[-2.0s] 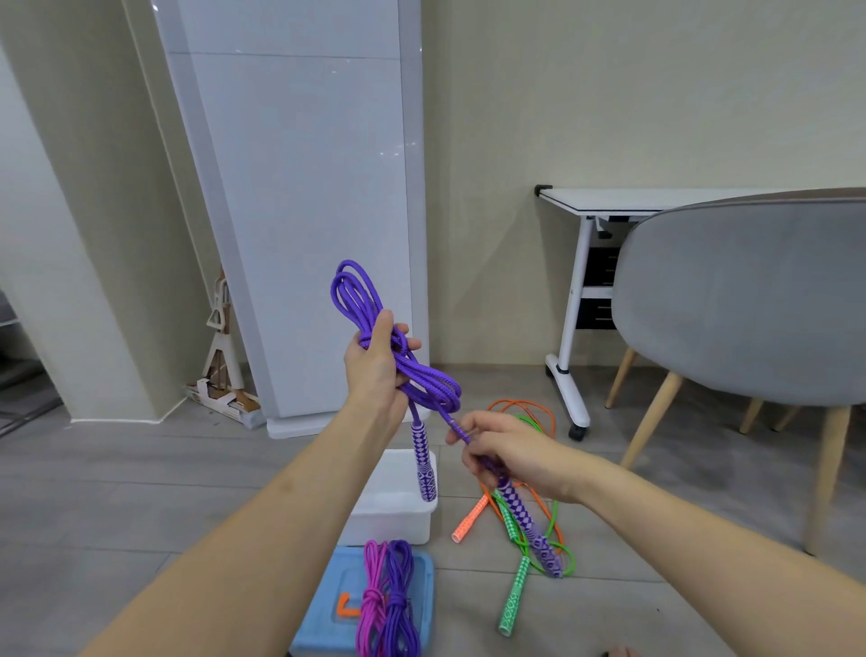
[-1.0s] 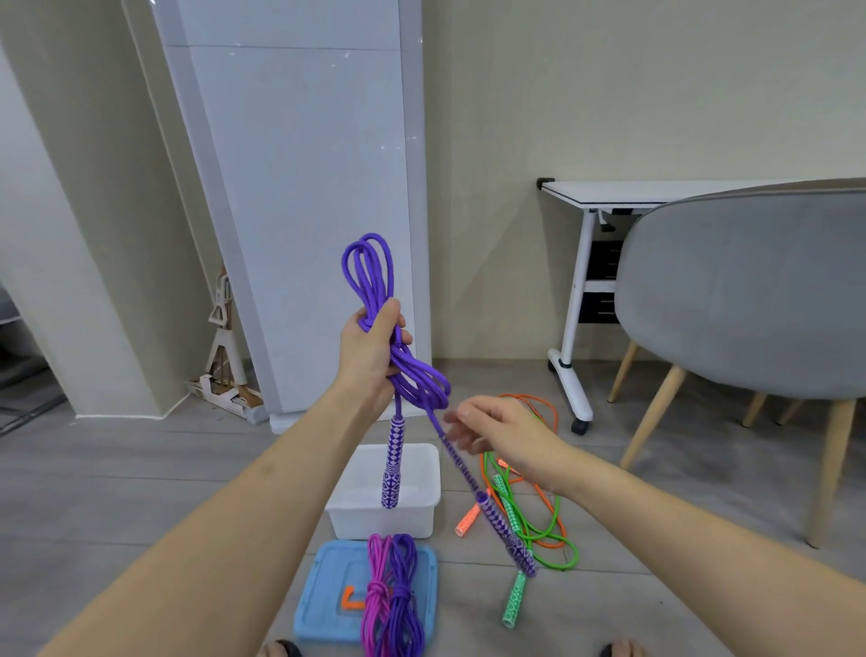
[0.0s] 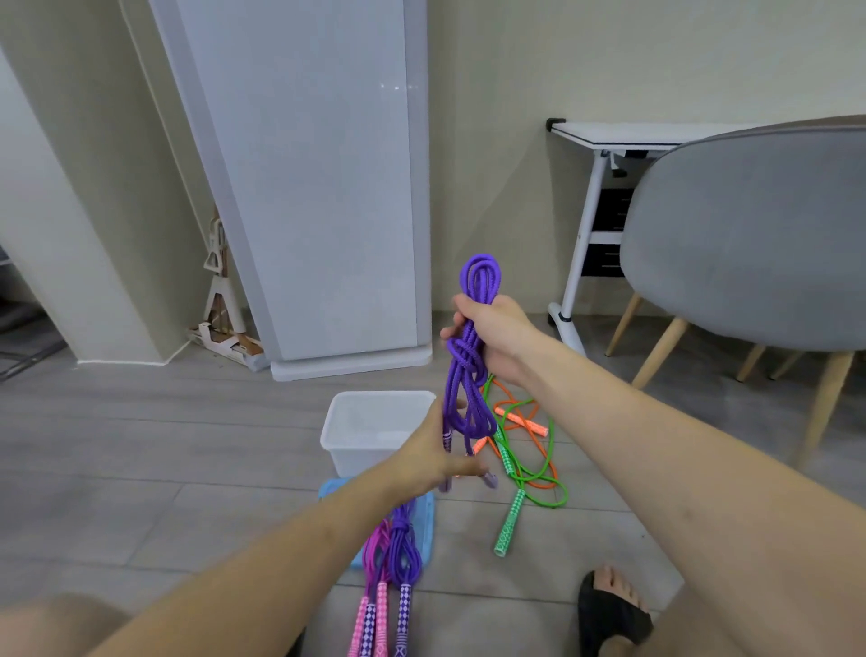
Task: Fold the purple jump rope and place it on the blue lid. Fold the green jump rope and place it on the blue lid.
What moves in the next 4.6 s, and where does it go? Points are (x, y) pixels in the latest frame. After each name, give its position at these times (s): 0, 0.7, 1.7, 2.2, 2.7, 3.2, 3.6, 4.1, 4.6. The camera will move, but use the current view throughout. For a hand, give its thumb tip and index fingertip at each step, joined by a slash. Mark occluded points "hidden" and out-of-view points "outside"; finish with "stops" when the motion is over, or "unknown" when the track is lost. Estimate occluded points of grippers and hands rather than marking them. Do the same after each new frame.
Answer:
purple jump rope: (468, 359) (403, 464) (400, 545) (397, 516) (393, 526) stops
green jump rope: (520, 463) (520, 463) (520, 463) (520, 463) (500, 405) (505, 401) (523, 381) (559, 446) (536, 431)
left hand: (487, 467)/(468, 407) (381, 585)/(386, 545) (378, 628)/(377, 607) (408, 526)/(412, 522) (467, 487)/(470, 483) (462, 475)/(467, 474) (489, 378)/(481, 363) (445, 342)/(456, 342) (442, 326)/(452, 341)
right hand: (457, 304)/(460, 315) (396, 409)/(396, 406) (393, 515)/(395, 507) (473, 483)/(465, 478) (517, 480)/(516, 472) (529, 456)/(530, 456) (521, 360)/(519, 359) (550, 358)/(551, 365) (525, 315)/(524, 330)

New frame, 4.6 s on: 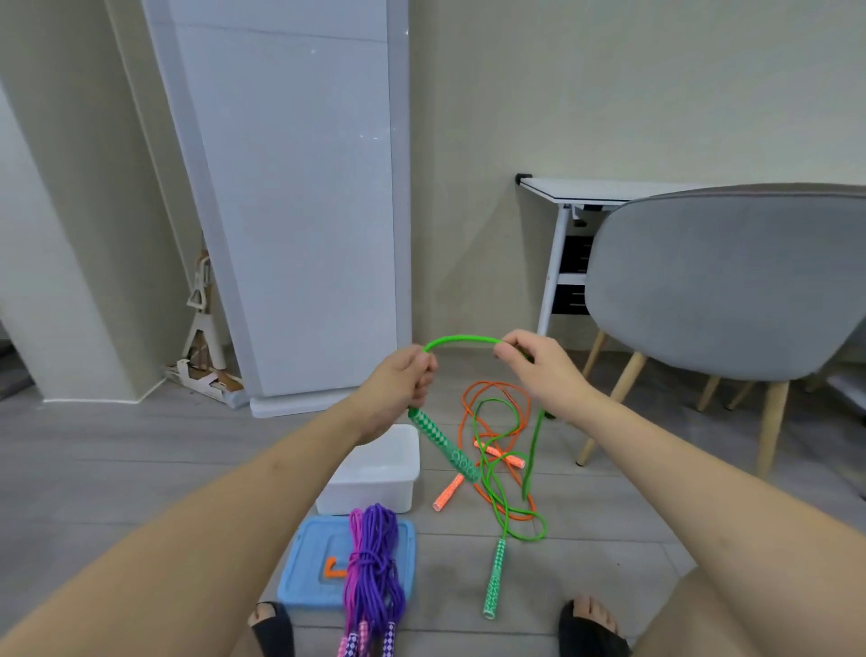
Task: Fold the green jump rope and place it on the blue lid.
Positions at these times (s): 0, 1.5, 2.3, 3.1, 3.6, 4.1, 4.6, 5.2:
green jump rope: (501, 433) (477, 327) (446, 353) (401, 373) (429, 377) (445, 374) (455, 384) (408, 342)
left hand: (424, 358)/(433, 371) (381, 336)/(390, 331) (435, 344)/(451, 348) (388, 324)/(399, 329) (428, 356)/(438, 369) (450, 363)/(459, 375) (458, 371)/(466, 387) (405, 321)/(413, 334)
right hand: (498, 348)/(497, 361) (530, 355)/(530, 360) (463, 367)/(448, 350) (504, 388)/(503, 395) (490, 371)/(492, 376) (459, 373)/(461, 372) (474, 367)/(477, 372) (523, 349)/(521, 361)

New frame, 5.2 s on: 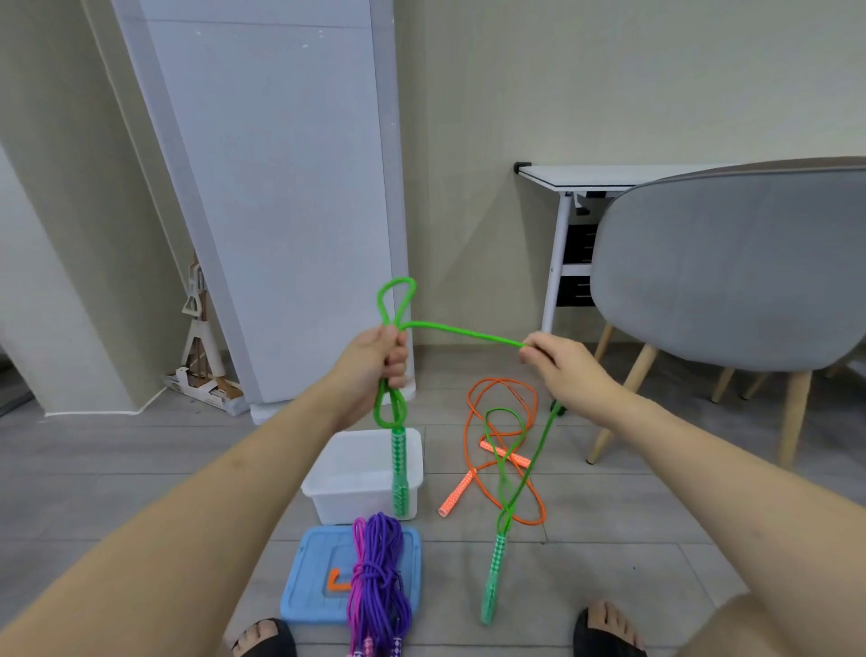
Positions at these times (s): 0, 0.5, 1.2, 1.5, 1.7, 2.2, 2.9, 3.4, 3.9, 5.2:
green jump rope: (395, 352) (414, 361) (421, 358) (421, 357) (412, 351) (339, 339) (420, 379) (435, 398) (387, 362) (407, 354)
left hand: (395, 326)/(403, 341) (421, 343)/(425, 355) (419, 343)/(439, 352) (419, 341)/(438, 350) (403, 330)/(422, 342) (330, 309)/(341, 316) (426, 354)/(438, 371) (455, 385)/(449, 406) (405, 341)/(390, 359) (421, 340)/(410, 357)
right hand: (524, 351)/(523, 365) (525, 331)/(501, 317) (442, 360)/(438, 354) (434, 360)/(437, 359) (432, 367)/(434, 363) (502, 393)/(499, 410) (461, 370)/(459, 381) (457, 398)/(463, 399) (500, 367)/(504, 384) (489, 329)/(470, 318)

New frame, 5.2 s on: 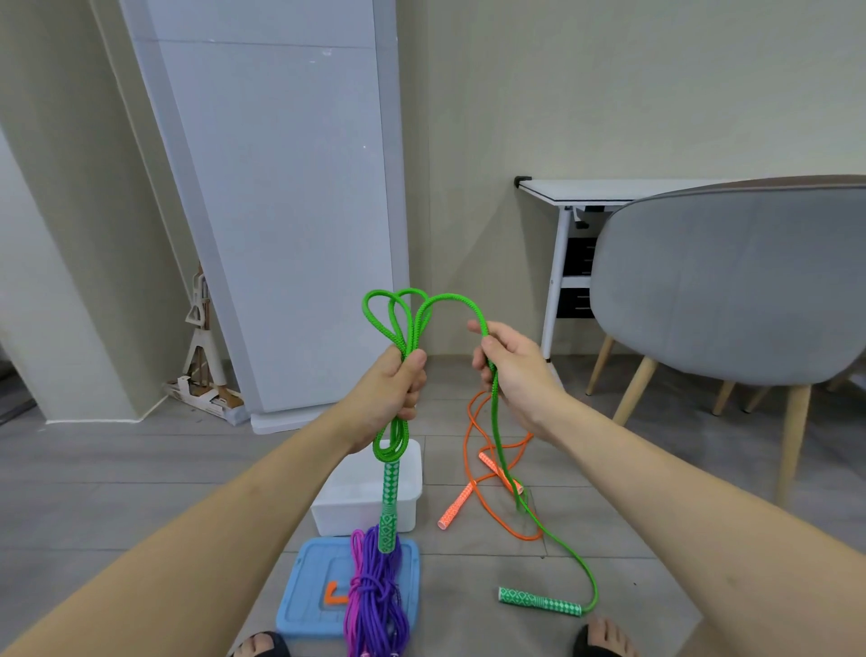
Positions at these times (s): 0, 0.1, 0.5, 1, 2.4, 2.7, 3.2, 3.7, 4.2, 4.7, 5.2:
green jump rope: (406, 366) (408, 366) (402, 364) (409, 365) (410, 353) (424, 358) (424, 359) (339, 341) (388, 374) (425, 397) (409, 429)
left hand: (420, 351)/(409, 369) (423, 354)/(412, 371) (420, 336)/(422, 351) (446, 360)/(443, 360) (418, 338)/(430, 341) (434, 351)/(438, 365) (430, 348)/(439, 365) (330, 310)/(343, 323) (396, 337)/(409, 357) (444, 366)/(453, 391) (432, 440)/(408, 450)
right hand: (487, 341)/(469, 330) (483, 340)/(477, 330) (445, 358)/(444, 348) (437, 385)/(436, 379) (459, 358)/(454, 353) (444, 354)/(454, 358) (437, 353)/(453, 367) (500, 396)/(505, 419) (476, 380)/(473, 393) (441, 393)/(451, 380) (493, 385)/(497, 383)

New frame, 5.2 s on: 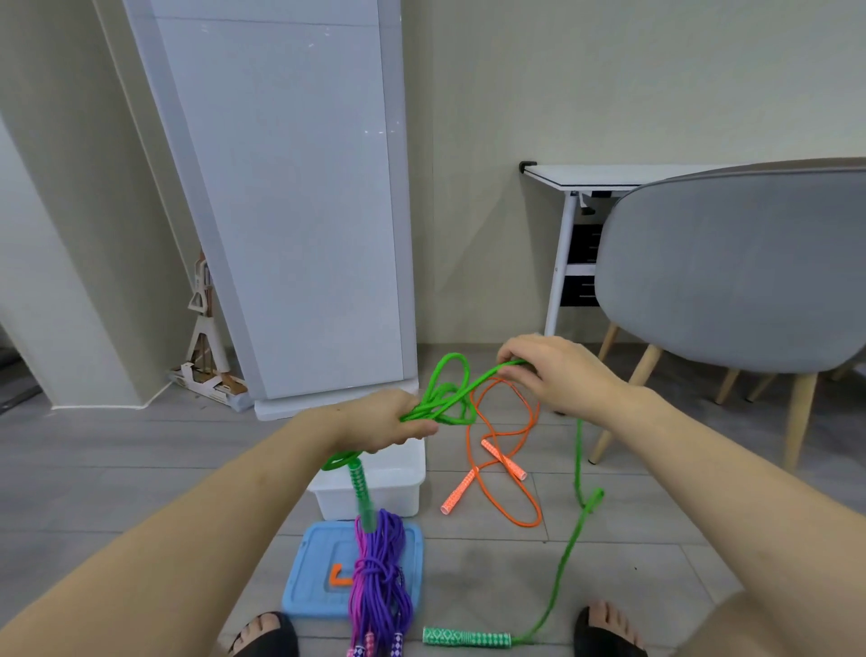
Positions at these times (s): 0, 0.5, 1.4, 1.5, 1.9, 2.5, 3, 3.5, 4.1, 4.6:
green jump rope: (414, 413) (369, 379) (403, 363) (404, 364) (368, 343) (337, 324) (316, 317) (362, 316) (369, 315) (379, 337)
left hand: (438, 425)/(413, 434) (394, 369)/(384, 385) (422, 340)/(423, 355) (422, 339)/(426, 357) (364, 317)/(378, 330) (326, 288)/(341, 304) (297, 280)/(316, 294) (347, 273)/(362, 291) (358, 272)/(370, 292) (391, 300)/(399, 322)
right hand: (499, 370)/(503, 368) (531, 345)/(525, 350) (446, 362)/(437, 347) (440, 365)/(429, 348) (434, 385)/(428, 390) (479, 443)/(484, 447) (516, 442)/(514, 436) (491, 490)/(482, 479) (449, 433)/(432, 442) (455, 397)/(450, 402)

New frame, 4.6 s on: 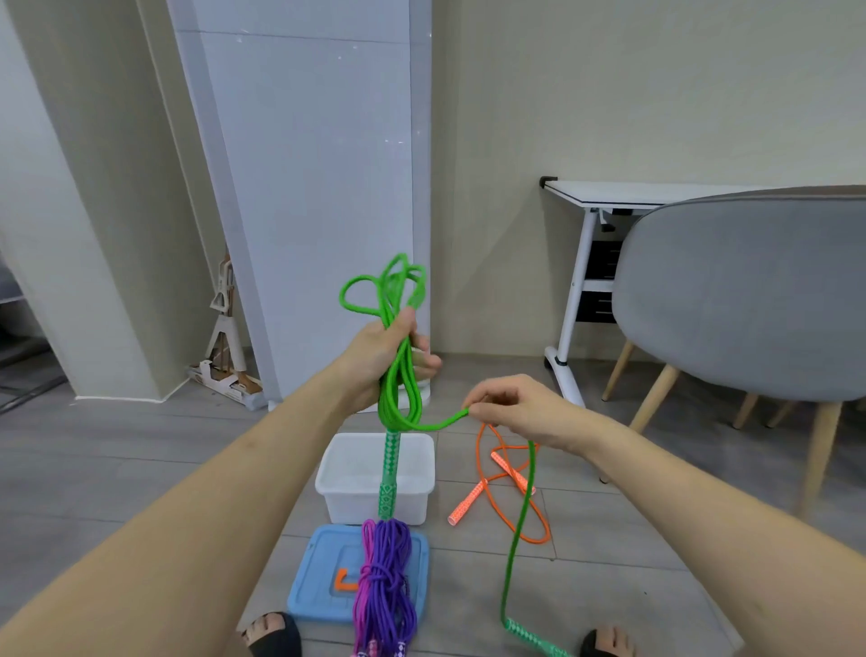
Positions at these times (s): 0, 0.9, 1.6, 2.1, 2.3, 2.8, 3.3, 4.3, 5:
green jump rope: (399, 345) (442, 401) (444, 398) (451, 389) (464, 428) (435, 460) (434, 368) (443, 397) (474, 475)
left hand: (413, 310)/(419, 332) (477, 371)/(478, 408) (473, 379)/(473, 400) (490, 405)/(491, 390) (478, 463)/(471, 439) (452, 465)/(443, 455) (465, 357)/(447, 363) (475, 411)/(463, 401) (494, 510)/(474, 489)
right hand: (472, 408)/(466, 413) (451, 422)/(466, 387) (476, 393)/(482, 398) (492, 395)/(529, 410) (501, 399)/(520, 406) (438, 403)/(444, 426) (477, 404)/(488, 428) (493, 402)/(488, 421) (470, 432)/(491, 438)

